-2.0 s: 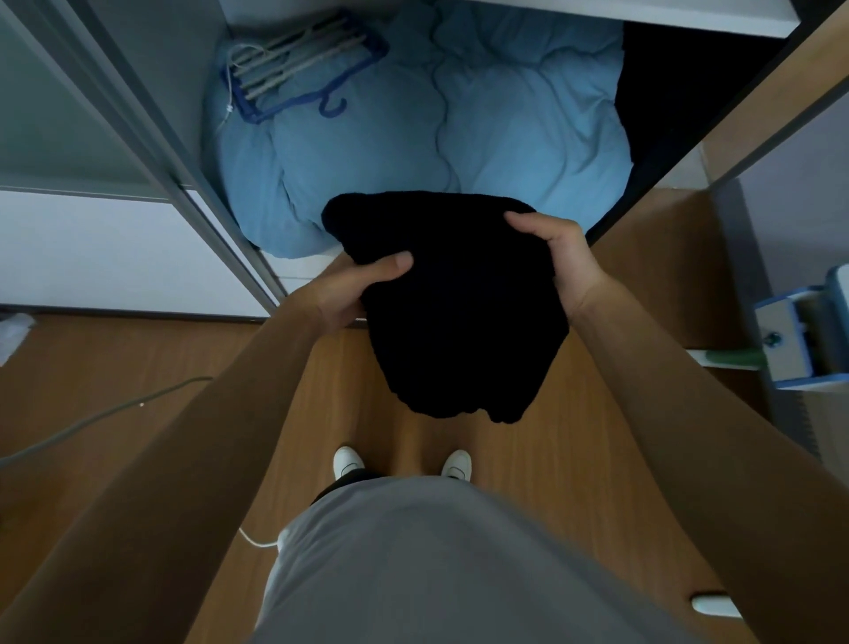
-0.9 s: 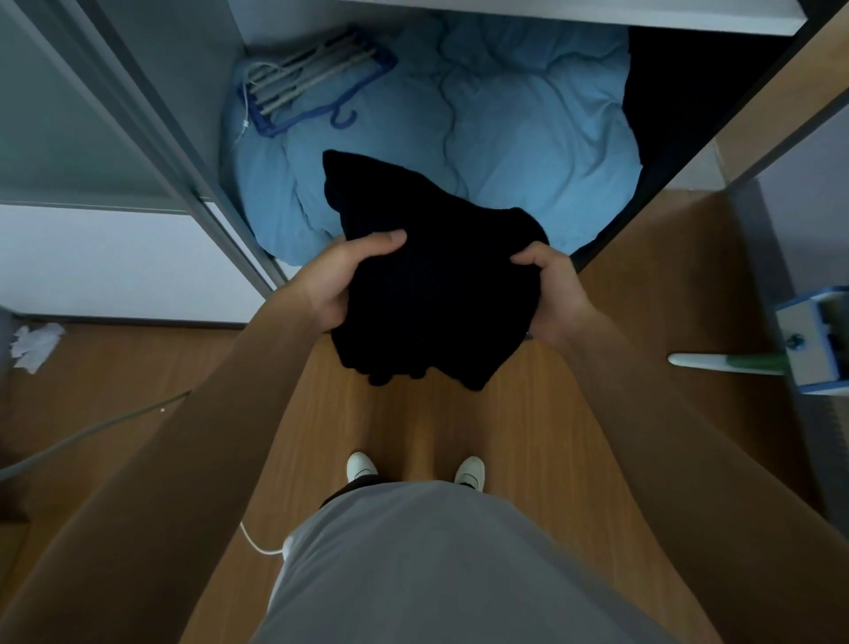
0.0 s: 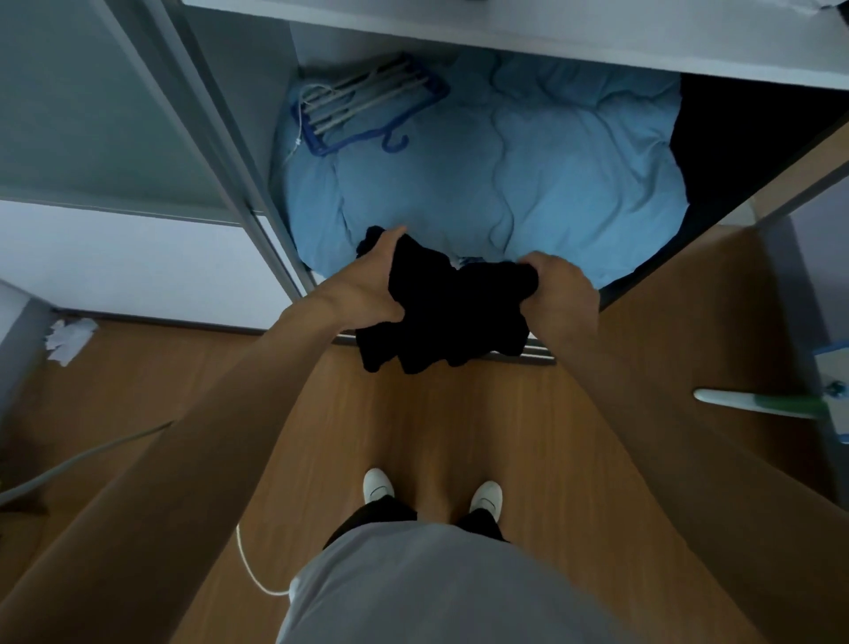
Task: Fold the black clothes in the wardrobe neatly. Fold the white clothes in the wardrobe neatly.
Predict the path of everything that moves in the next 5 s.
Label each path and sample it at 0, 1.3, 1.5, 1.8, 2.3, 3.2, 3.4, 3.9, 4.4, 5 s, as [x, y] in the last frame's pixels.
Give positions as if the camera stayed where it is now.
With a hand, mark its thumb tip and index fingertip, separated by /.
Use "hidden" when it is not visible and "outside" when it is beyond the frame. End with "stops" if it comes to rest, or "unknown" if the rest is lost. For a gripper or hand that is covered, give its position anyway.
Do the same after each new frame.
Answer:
black garment: [448, 305] outside outside outside outside outside stops
white printed shirt: hidden outside outside outside outside outside outside outside [673, 81] [568, 280]
left hand: [405, 312]/[404, 226] outside outside outside outside outside outside outside [619, 160]/[641, 181] [570, 163]/[563, 178]
right hand: [535, 288]/[519, 267] outside outside outside outside outside outside [684, 135]/[687, 152] [625, 127]/[607, 127] [632, 174]/[615, 163]

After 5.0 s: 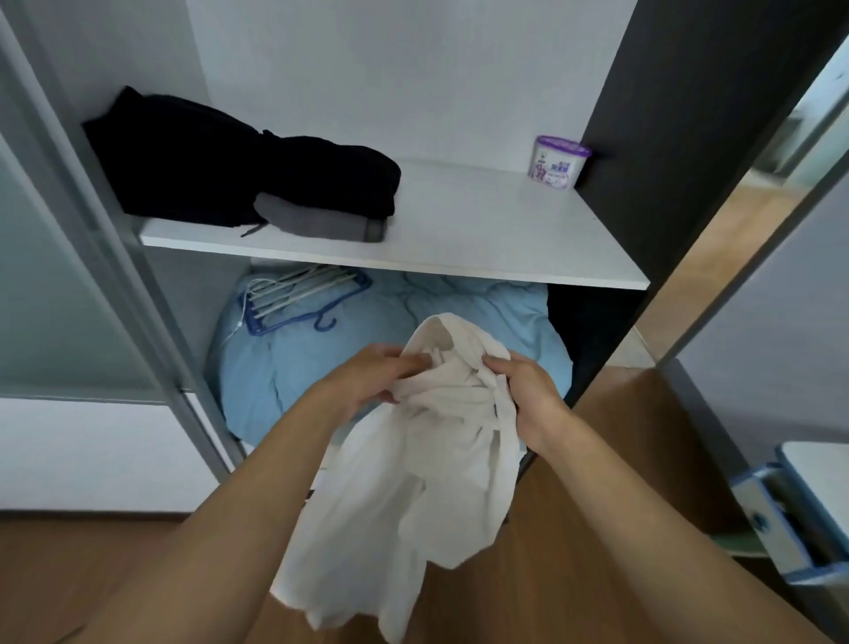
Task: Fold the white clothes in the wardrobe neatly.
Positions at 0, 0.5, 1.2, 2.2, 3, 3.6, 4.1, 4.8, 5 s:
white printed shirt: [418, 458] [497, 444] [521, 431] [526, 447] [512, 489] [522, 474] [523, 522] [515, 523] [502, 529]
left hand: [430, 356]/[431, 365] [497, 324]/[480, 336] [440, 345]/[426, 366] [422, 373]/[407, 390] [428, 421]/[414, 439] [435, 411]/[404, 436] [503, 445]/[494, 472] [510, 475]/[500, 479] [513, 483]/[509, 484]
right hand: [479, 361]/[466, 353] [476, 370]/[480, 384] [557, 384]/[555, 403] [560, 396]/[583, 424] [556, 436]/[564, 449] [579, 430]/[584, 462] [508, 451]/[498, 466] [522, 481]/[518, 455] [511, 484]/[518, 478]

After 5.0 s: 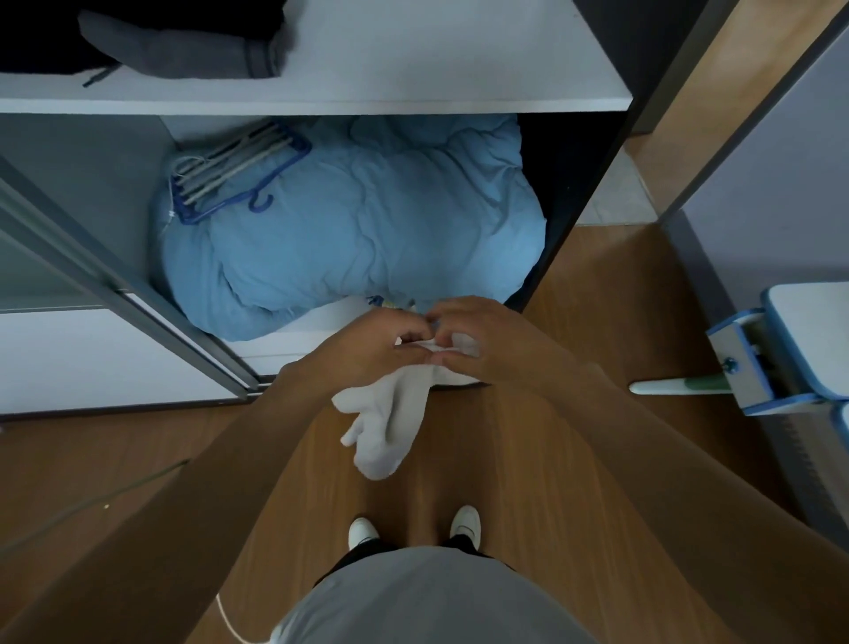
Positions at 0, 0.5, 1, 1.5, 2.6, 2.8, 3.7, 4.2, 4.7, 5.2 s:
white printed shirt: [394, 405] [424, 403] [440, 410] [427, 410] [430, 415] [444, 417] [425, 435] [443, 424] [433, 397] [403, 406]
left hand: [435, 354]/[431, 356] [418, 350]/[431, 337] [414, 362]/[417, 367] [366, 352]/[364, 359] [344, 390]/[353, 394] [353, 401]/[360, 400] [368, 341]/[368, 338] [387, 350]/[416, 360] [417, 362]/[425, 361] [370, 323]/[387, 336]
right hand: [433, 356]/[443, 349] [451, 352]/[466, 350] [449, 359]/[470, 354] [478, 372]/[494, 363] [438, 359]/[442, 366] [436, 352]/[444, 370] [416, 417]/[418, 424] [409, 359]/[412, 373] [473, 267]/[459, 289] [430, 380]/[427, 366]

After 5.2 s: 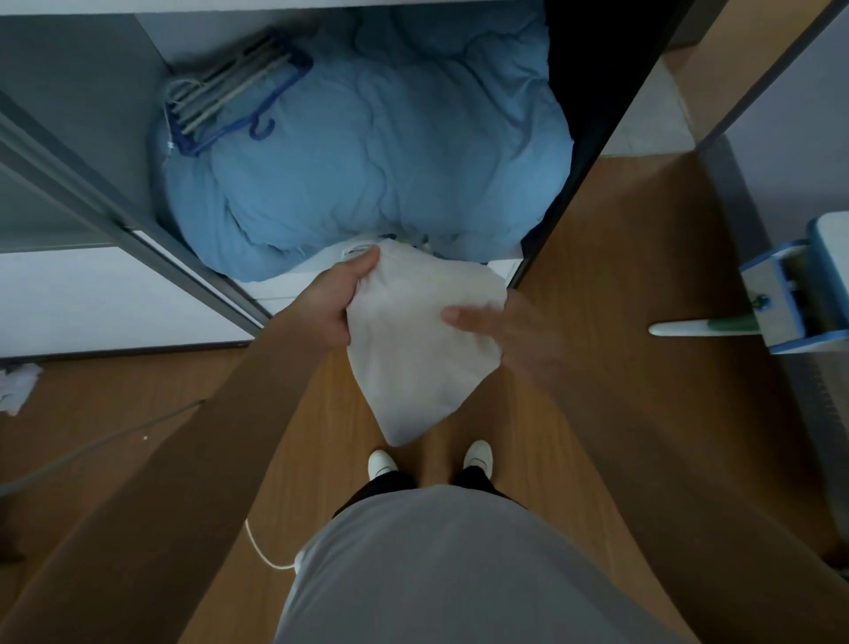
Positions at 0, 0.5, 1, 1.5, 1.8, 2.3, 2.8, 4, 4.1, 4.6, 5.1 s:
white printed shirt: [418, 335] [444, 315] [422, 336] [435, 323] [413, 320] [434, 317] [436, 334] [403, 319] [407, 324] [470, 330] [458, 299]
left hand: [382, 249]/[400, 264] [414, 296]/[421, 290] [420, 262]/[422, 273] [422, 272]/[424, 266] [412, 249]/[412, 254] [409, 252]/[384, 216] [399, 313]/[410, 285] [350, 218]/[357, 235] [339, 216]/[344, 235] [415, 317]/[420, 288] [403, 268]/[412, 252]
right hand: [446, 306]/[442, 293] [474, 262]/[466, 274] [453, 287]/[464, 282] [477, 260]/[466, 263] [456, 283]/[464, 273] [492, 268]/[492, 260] [481, 302]/[487, 262] [457, 302]/[458, 283] [455, 290]/[448, 284] [538, 238]/[505, 253] [514, 298]/[517, 262]

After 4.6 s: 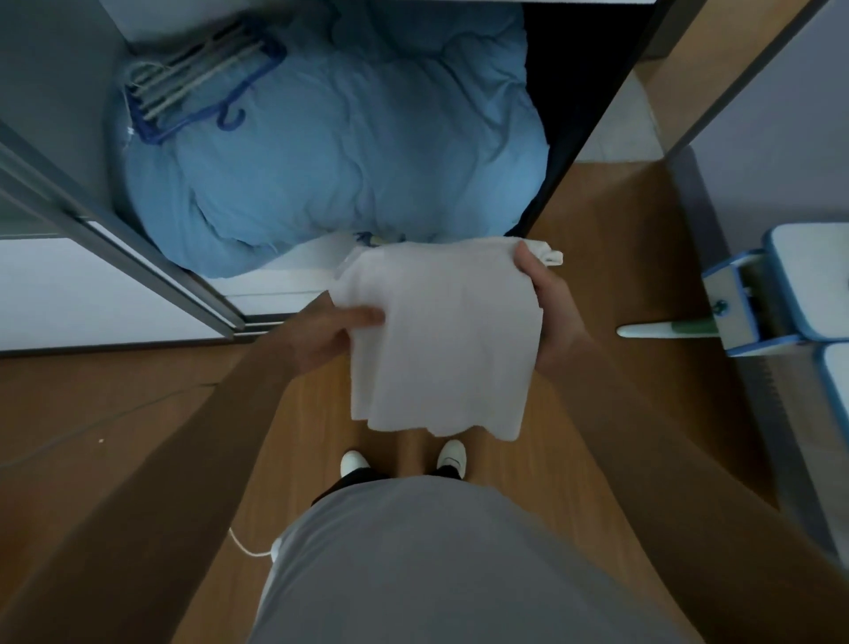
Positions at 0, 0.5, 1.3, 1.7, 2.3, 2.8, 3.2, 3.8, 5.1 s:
white printed shirt: [444, 335] [422, 307] [339, 104] outside outside outside outside outside outside
left hand: [388, 321]/[395, 291] [377, 270]/[386, 254] [231, 76]/[262, 32] outside outside outside outside outside outside
right hand: [514, 244]/[481, 258] [489, 303]/[492, 266] outside outside outside outside outside outside outside

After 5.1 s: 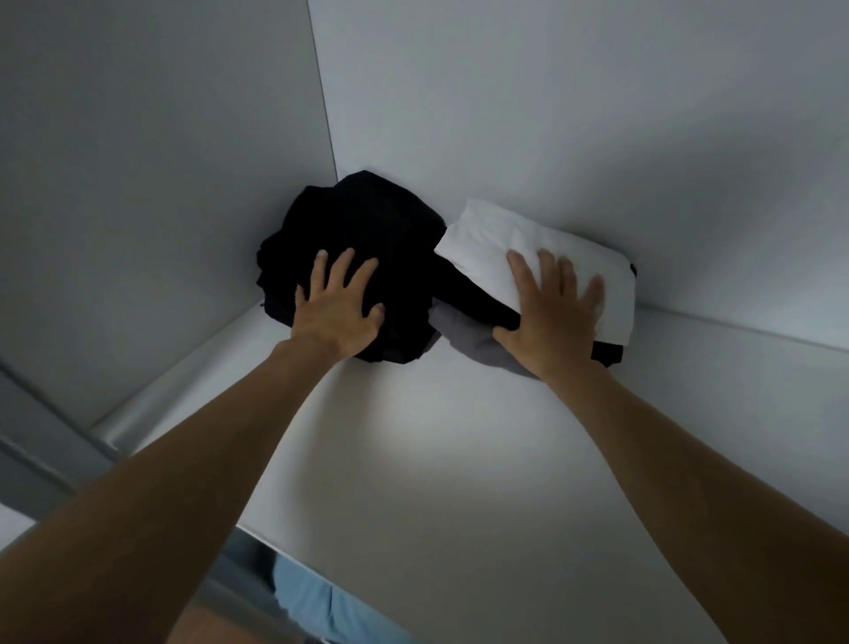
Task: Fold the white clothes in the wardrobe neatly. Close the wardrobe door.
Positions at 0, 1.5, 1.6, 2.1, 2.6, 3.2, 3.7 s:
black garment: [484, 303] [586, 292] [586, 292] [586, 292] hidden hidden hidden
white printed shirt: [531, 270] [595, 247] [595, 247] [595, 247] hidden hidden hidden
folded gray garment: [475, 337] [306, 476] [306, 476] hidden hidden hidden hidden
pile of black clothes: [352, 263] [66, 360] [66, 360] hidden hidden hidden hidden
sliding wardrobe door with frosted glass: [46, 445] [13, 350] [17, 356] [89, 472] [371, 609] outside outside
left hand: [379, 306]/[371, 259] [65, 466]/[46, 486] [97, 493]/[76, 510] outside outside unknown
right hand: [496, 334]/[516, 258] outside outside outside unknown

